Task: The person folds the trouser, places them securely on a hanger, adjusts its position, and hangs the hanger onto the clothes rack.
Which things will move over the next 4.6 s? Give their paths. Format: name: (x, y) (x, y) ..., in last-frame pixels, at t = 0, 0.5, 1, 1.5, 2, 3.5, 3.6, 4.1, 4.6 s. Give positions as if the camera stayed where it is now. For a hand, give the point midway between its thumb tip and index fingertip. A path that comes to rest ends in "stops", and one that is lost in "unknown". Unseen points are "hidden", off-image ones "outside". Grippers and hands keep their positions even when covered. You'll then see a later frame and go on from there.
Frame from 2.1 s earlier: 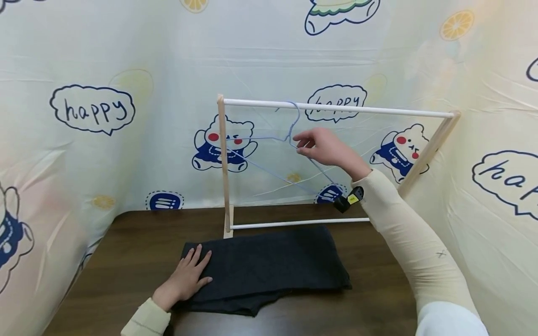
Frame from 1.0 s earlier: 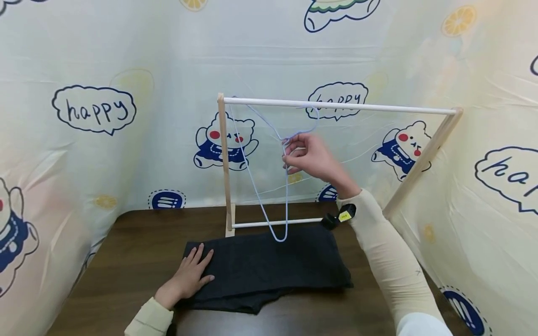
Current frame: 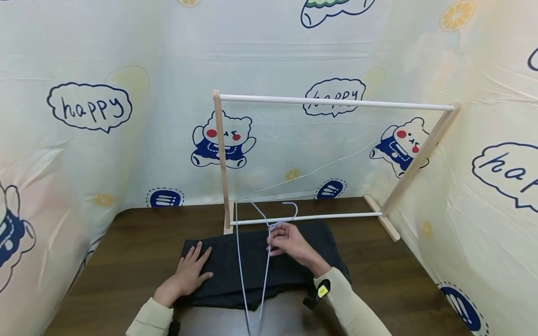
light blue wire hanger: (256, 247) (249, 261) stops
right hand: (261, 238) (253, 256) (254, 253) stops

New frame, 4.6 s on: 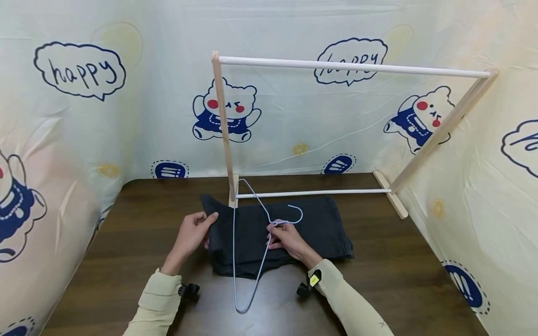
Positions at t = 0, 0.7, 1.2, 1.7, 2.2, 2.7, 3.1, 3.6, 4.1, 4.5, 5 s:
light blue wire hanger: (255, 235) (256, 235) (256, 235) (257, 236) (257, 236) (258, 237) (257, 238) (249, 241) (242, 243) (227, 245) (220, 243)
left hand: (205, 222) (237, 230) (250, 239) (247, 235) (249, 238) (246, 241) (248, 240) (243, 242) (235, 245) (218, 242) (207, 236)
right hand: (259, 229) (259, 229) (259, 229) (258, 230) (258, 229) (260, 229) (256, 229) (244, 230) (233, 230) (248, 228) (250, 227)

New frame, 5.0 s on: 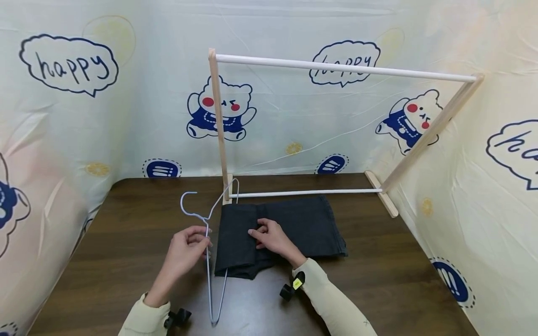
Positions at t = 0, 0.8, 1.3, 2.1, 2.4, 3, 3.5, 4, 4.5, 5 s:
light blue wire hanger: (215, 243) (220, 239) (227, 240) (230, 236) (226, 236) (228, 237) (217, 232) stops
dark folded trousers: (279, 233) (277, 231) (282, 229) (277, 224) (276, 226) (271, 215) (272, 209) (277, 211) (284, 216) (281, 224)
left hand: (202, 235) (205, 229) (210, 231) (214, 227) (211, 226) (210, 228) (196, 222) stops
right hand: (245, 226) (236, 218) (243, 200) (253, 196) (241, 212) (248, 186) (265, 178) (290, 182) (308, 195) (309, 209)

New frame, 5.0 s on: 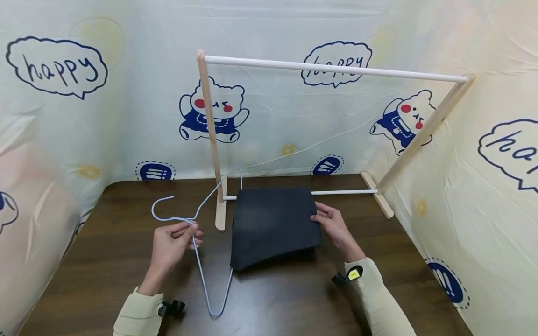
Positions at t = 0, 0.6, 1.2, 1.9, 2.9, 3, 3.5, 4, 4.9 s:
light blue wire hanger: (211, 235) (214, 236) (215, 235) (226, 227) (248, 192) (251, 185) (260, 156) (264, 133) (266, 142)
dark folded trousers: (274, 226) (270, 231) (268, 230) (268, 230) (267, 202) (267, 198) (246, 202) (261, 175) (255, 188)
left hand: (188, 225) (195, 223) (197, 221) (216, 208) (242, 167) (245, 162) (254, 130) (258, 105) (257, 116)
right hand: (303, 210) (299, 215) (278, 225) (259, 235) (232, 228) (235, 224) (246, 194) (251, 160) (255, 162)

